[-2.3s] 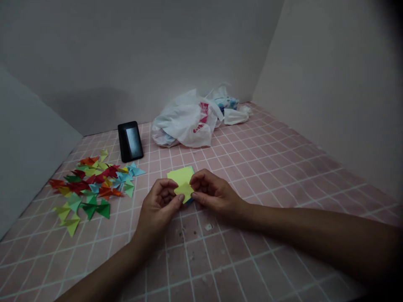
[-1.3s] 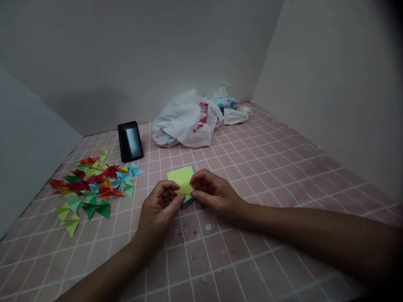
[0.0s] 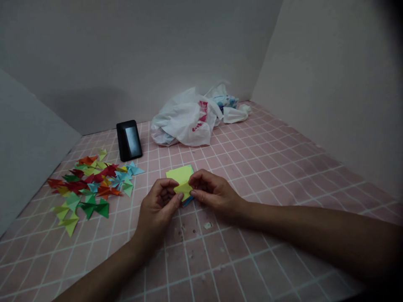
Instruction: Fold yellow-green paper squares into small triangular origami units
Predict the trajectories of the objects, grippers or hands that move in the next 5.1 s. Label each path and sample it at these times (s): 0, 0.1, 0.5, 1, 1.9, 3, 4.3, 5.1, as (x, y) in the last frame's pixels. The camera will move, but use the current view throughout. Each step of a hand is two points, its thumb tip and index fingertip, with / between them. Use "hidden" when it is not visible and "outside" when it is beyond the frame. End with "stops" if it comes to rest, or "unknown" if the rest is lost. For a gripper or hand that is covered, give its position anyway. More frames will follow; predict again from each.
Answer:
small folded yellow-green paper: (183, 190) (183, 191) (186, 193) (189, 195) (192, 196) (190, 195) (189, 200) (191, 200)
left hand: (184, 194)/(177, 187) (184, 195)/(177, 187) (179, 192)/(181, 186) (185, 198)/(183, 192) (189, 201)/(186, 195) (181, 195)/(182, 198) (182, 198)/(181, 194) (185, 198)/(179, 193)
right hand: (190, 195)/(191, 187) (190, 194)/(190, 188) (190, 191)/(192, 192) (190, 192)/(195, 194) (192, 190)/(198, 195) (191, 192)/(197, 195) (188, 195)/(194, 200) (186, 204)/(190, 202)

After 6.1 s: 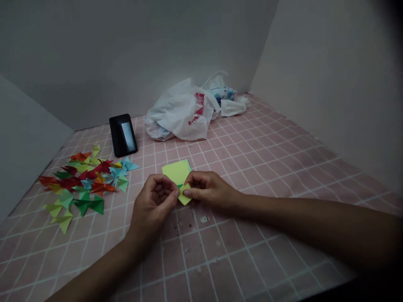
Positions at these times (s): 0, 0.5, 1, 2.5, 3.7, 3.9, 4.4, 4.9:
small folded yellow-green paper: (184, 195) (177, 183) (181, 185) (183, 184) (181, 190) (182, 193) (182, 194) (185, 196)
left hand: (180, 190)/(171, 187) (168, 183)/(160, 181) (173, 187)/(167, 186) (178, 191)/(176, 178) (183, 193)/(180, 198) (185, 194)/(181, 199) (179, 190)/(179, 196) (179, 190)/(181, 187)
right hand: (182, 193)/(189, 195) (179, 190)/(185, 199) (179, 189)/(183, 197) (183, 182)/(187, 187) (183, 190)/(188, 189) (183, 192)/(188, 194) (183, 191)/(187, 194) (184, 189)/(188, 195)

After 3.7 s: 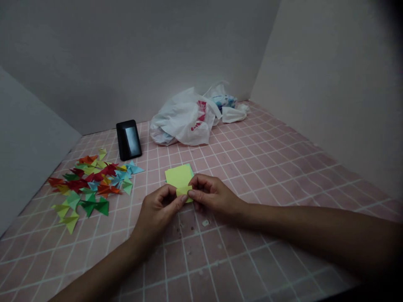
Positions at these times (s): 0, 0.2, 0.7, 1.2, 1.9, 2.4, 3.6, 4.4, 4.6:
small folded yellow-green paper: (184, 193) (185, 196) (185, 197) (188, 199) (187, 197) (188, 198) (188, 202) stops
left hand: (186, 196)/(183, 201) (188, 197)/(183, 202) (182, 193)/(182, 199) (183, 193)/(184, 190) (182, 194)/(182, 196) (182, 194)/(182, 196) (183, 195)/(183, 198) stops
right hand: (186, 193)/(191, 192) (186, 195)/(190, 198) (186, 194)/(189, 197) (187, 192)/(190, 198) (188, 189)/(190, 197) (188, 192)/(191, 198) (188, 194)/(190, 201) stops

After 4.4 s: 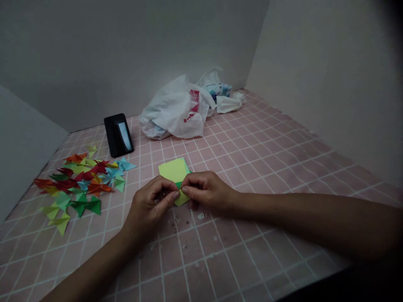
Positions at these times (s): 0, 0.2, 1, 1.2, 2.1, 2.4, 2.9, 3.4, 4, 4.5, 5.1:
left hand: (176, 192)/(177, 195) (176, 192)/(176, 196) (179, 194)/(178, 191) (178, 193)/(176, 197) (174, 190)/(173, 189) (174, 191)/(173, 191) (174, 190)/(173, 193) (178, 193)/(174, 195) (173, 186)/(170, 182) (179, 191)/(172, 200) (174, 185)/(169, 196)
right hand: (182, 190)/(185, 197) (182, 189)/(186, 197) (182, 192)/(184, 198) (181, 190)/(184, 198) (180, 189)/(181, 190) (181, 190)/(183, 190) (179, 193)/(182, 189) (180, 193)/(185, 197) (177, 196)/(185, 199) (178, 194)/(183, 197) (178, 194)/(178, 183)

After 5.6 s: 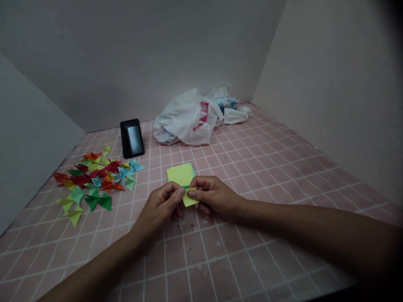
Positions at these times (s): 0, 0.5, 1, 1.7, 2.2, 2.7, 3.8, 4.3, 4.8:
small folded yellow-green paper: (189, 198) (190, 195) (186, 193) (184, 189) (185, 189) (185, 190) (186, 196) (187, 199) (188, 200)
left hand: (187, 188)/(183, 203) (190, 196)/(178, 209) (180, 187)/(176, 206) (185, 190)/(179, 194) (187, 191)/(179, 192) (183, 188)/(181, 194) (185, 192)/(184, 201) stops
right hand: (185, 193)/(192, 194) (187, 191)/(192, 193) (188, 184)/(192, 190) (188, 192)/(194, 187) (191, 190)/(193, 188) (191, 192)/(194, 192) stops

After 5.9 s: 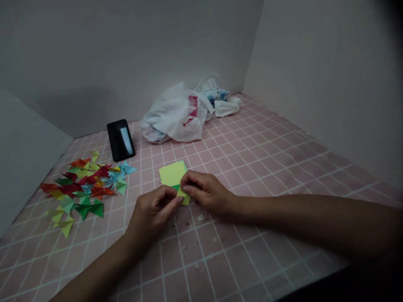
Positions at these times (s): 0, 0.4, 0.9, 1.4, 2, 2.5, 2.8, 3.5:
small folded yellow-green paper: (184, 197) (185, 201) (179, 190) (178, 191) (176, 188) stops
left hand: (180, 198)/(179, 200) (179, 196)/(177, 204) (176, 189)/(174, 194) (176, 190)/(171, 199) (178, 190)/(169, 191) (177, 191)/(169, 191) (177, 189)/(171, 188) (172, 186)/(170, 188)
right hand: (183, 189)/(184, 193) (180, 192)/(186, 197) (181, 190)/(179, 190) (181, 190)/(180, 185) (181, 191)/(183, 185) (180, 191)/(182, 189) (180, 187)/(182, 187) (179, 188)/(181, 191)

